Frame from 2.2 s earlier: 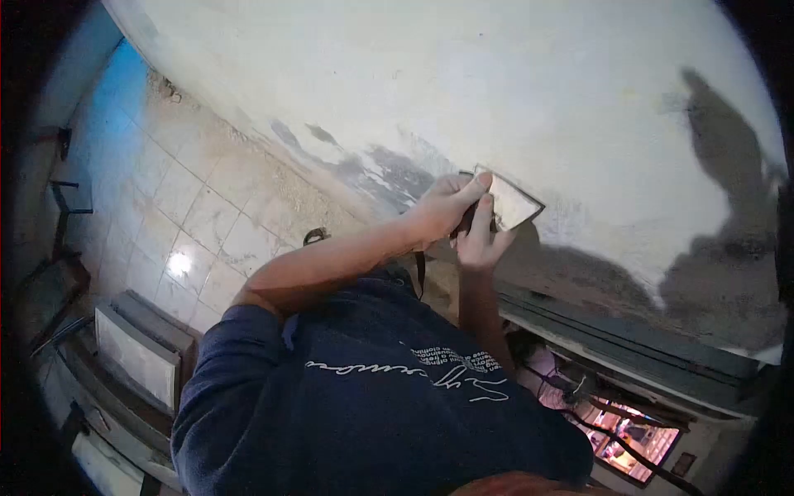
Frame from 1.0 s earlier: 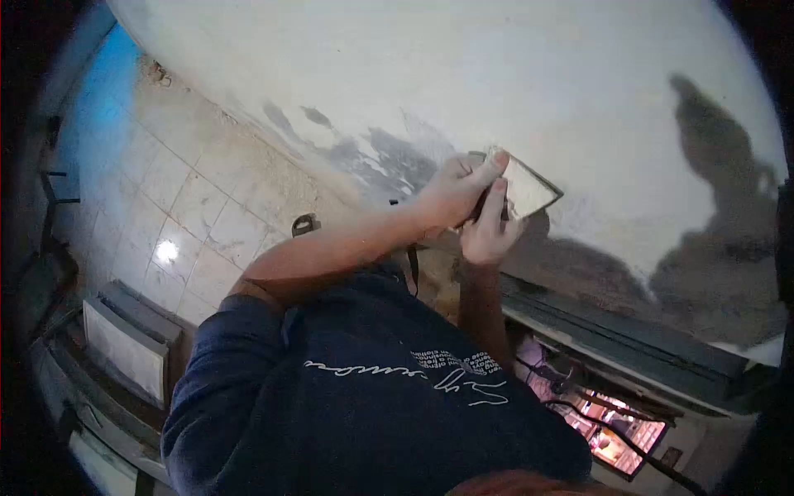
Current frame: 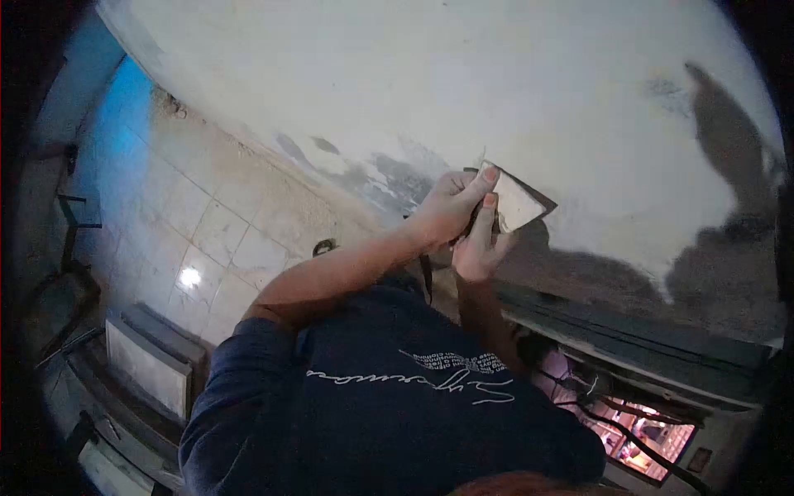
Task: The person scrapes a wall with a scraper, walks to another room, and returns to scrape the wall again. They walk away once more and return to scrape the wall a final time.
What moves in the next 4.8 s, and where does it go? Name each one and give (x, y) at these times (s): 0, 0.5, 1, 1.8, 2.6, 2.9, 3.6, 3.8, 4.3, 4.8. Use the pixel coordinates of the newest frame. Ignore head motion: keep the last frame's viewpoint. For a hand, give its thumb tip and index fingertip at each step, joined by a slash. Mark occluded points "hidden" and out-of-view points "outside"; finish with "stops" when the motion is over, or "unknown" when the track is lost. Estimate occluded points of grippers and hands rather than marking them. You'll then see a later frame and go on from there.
metal wall scraper: (512, 201) (519, 183) (518, 194) (511, 205) (517, 197) (521, 198) (494, 223) (495, 236) (512, 219) (522, 211)
left hand: (496, 171)/(499, 208) (497, 158)/(495, 197) (494, 163)/(492, 201) (488, 180)/(494, 210) (491, 170)/(494, 202) (497, 167)/(499, 203) (464, 198)/(466, 212) (411, 193)/(412, 195) (492, 214)/(493, 234) (503, 192)/(506, 224)
right hand: (493, 198)/(498, 184) (490, 189)/(488, 180) (493, 195)/(496, 183) (498, 204)/(486, 195) (502, 192)/(498, 177) (506, 184)/(501, 171) (486, 220)/(470, 221) (488, 232)/(463, 233) (497, 217)/(483, 217) (510, 210)/(503, 197)

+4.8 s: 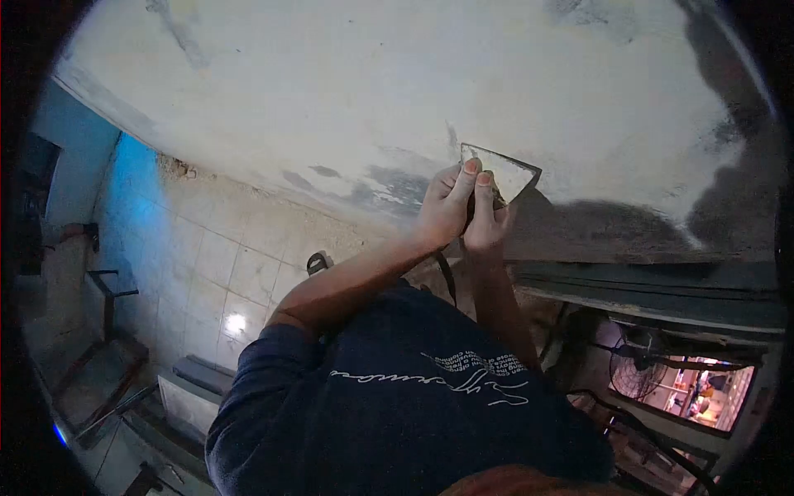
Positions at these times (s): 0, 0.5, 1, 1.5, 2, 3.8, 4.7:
metal wall scraper: (500, 176) (503, 171) (501, 175) (510, 182) (506, 176) (470, 304) (516, 294)
left hand: (472, 162)/(488, 193) (473, 158)/(485, 188) (476, 160)/(489, 190) (481, 161)/(490, 193) (476, 158)/(486, 187) (279, 291)/(272, 291) (329, 272)/(327, 269)
right hand: (488, 178)/(480, 169) (488, 175)/(477, 172) (490, 177)/(477, 171) (492, 177)/(475, 175) (484, 175)/(469, 171) (465, 308)/(465, 309) (513, 293)/(514, 295)

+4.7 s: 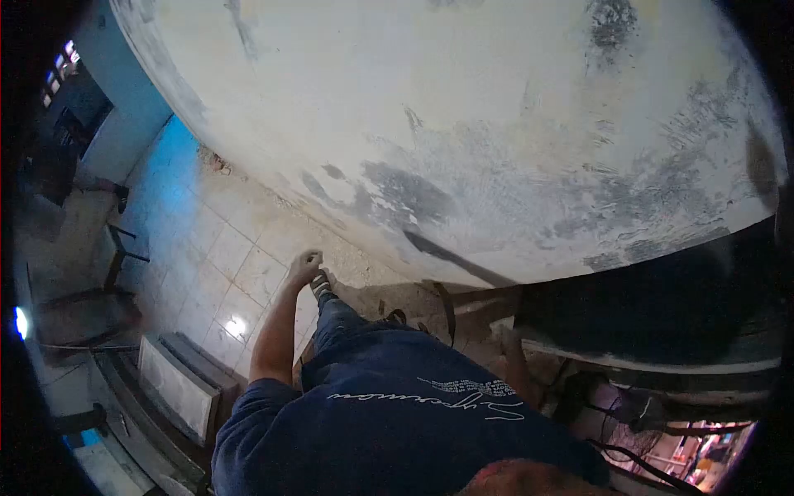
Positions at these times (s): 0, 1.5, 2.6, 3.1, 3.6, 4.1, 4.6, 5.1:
metal wall scraper: (502, 329) (497, 221) (482, 153) (482, 153) (476, 149) (471, 149) stops
left hand: (317, 257)/(317, 257) (476, 216)/(486, 235) (454, 135)/(471, 159) (456, 134)/(472, 163) (446, 137)/(464, 159) (446, 132)/(458, 160) stops
right hand: (500, 326)/(501, 330) (482, 223)/(475, 224) (463, 149)/(462, 146) (468, 152)/(465, 154) (464, 153)/(462, 154) (457, 144)/(455, 146) (460, 153)/(463, 153) (456, 153)/(456, 156)

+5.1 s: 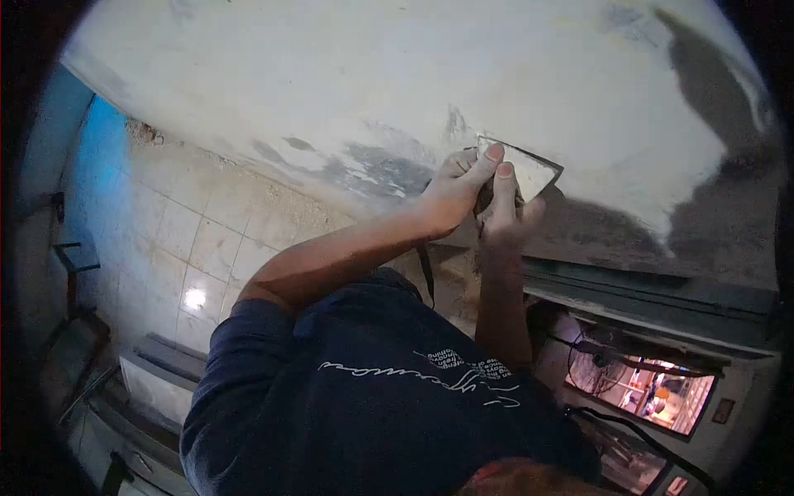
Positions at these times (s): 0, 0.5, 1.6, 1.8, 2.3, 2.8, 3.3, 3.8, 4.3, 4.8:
metal wall scraper: (522, 172) (513, 171) (510, 169) (517, 189) (544, 187) (547, 189) (543, 195) (538, 179) (531, 175) (515, 170)
left hand: (496, 149)/(504, 188) (487, 139)/(493, 184) (483, 150)/(489, 187) (493, 169)/(496, 204) (520, 175)/(530, 202) (525, 174)/(533, 207) (518, 174)/(524, 209) (513, 159)/(520, 196) (508, 155)/(515, 189) (486, 146)/(496, 182)
right hand: (506, 172)/(496, 167) (497, 165)/(488, 160) (492, 167)/(479, 164) (497, 185)/(487, 179) (532, 188)/(526, 177) (536, 185)/(528, 176) (529, 183)/(519, 174) (523, 175)/(511, 169) (514, 173)/(507, 167) (500, 170)/(483, 172)

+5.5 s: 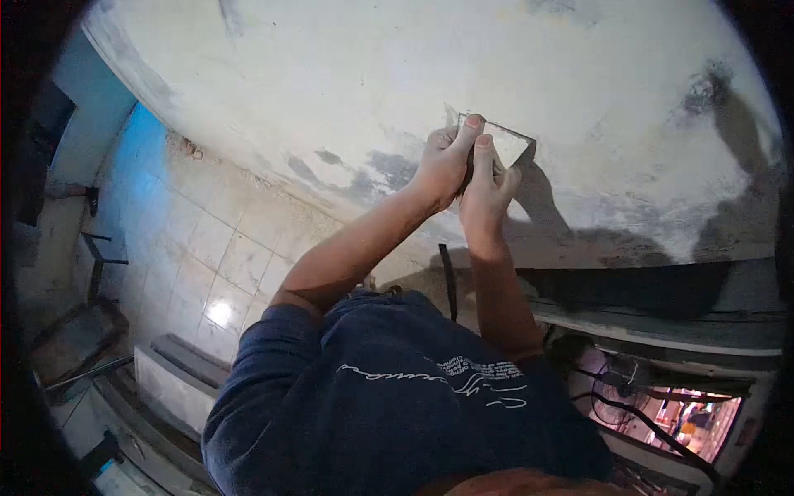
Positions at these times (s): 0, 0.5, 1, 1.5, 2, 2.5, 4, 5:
metal wall scraper: (500, 145) (478, 284) (498, 292) (514, 298) (546, 334) (536, 302) (474, 165) (484, 172)
left hand: (470, 120)/(484, 151) (288, 280)/(283, 276) (331, 298)/(326, 299) (483, 292)/(468, 273) (557, 332)/(559, 327) (522, 291)/(520, 287) (453, 160)/(466, 180) (456, 153)/(468, 178)
right hand: (487, 144)/(476, 146) (477, 293)/(480, 296) (506, 304)/(504, 308) (511, 301)/(510, 301) (515, 335)/(513, 337) (530, 308)/(528, 313) (461, 171)/(459, 167) (468, 168)/(466, 168)

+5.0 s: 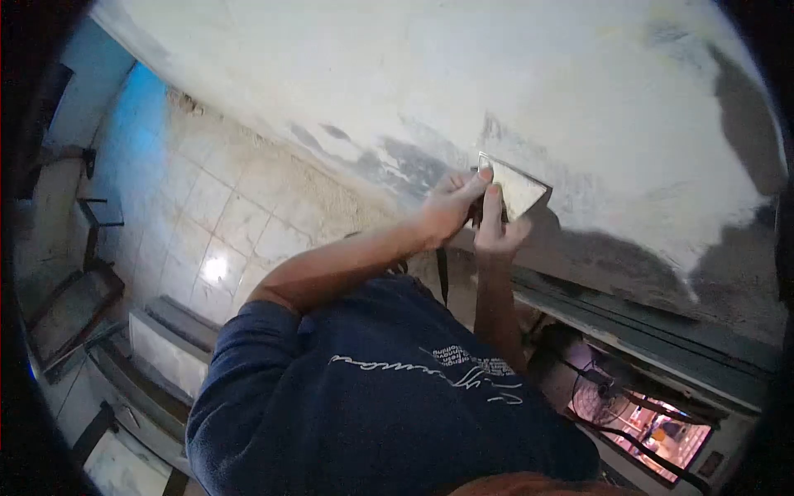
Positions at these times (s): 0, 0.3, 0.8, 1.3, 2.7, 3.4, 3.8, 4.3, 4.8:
metal wall scraper: (512, 190) (513, 193) (510, 174) (503, 171) (517, 184) (520, 170) (533, 169) (545, 162) (543, 149)
left hand: (483, 162)/(493, 194) (485, 167)/(494, 199) (482, 148)/(496, 181) (477, 148)/(491, 179) (494, 149)/(503, 182) (497, 134)/(510, 174) (508, 132)/(522, 174) (524, 125)/(537, 165) (519, 116)/(532, 160)
right hand: (495, 182)/(491, 179) (497, 186)/(494, 179) (488, 178)/(487, 172) (482, 177)/(485, 166) (503, 179)/(500, 170) (508, 168)/(503, 159) (525, 167)/(516, 161) (531, 164)/(525, 156) (529, 155)/(519, 148)

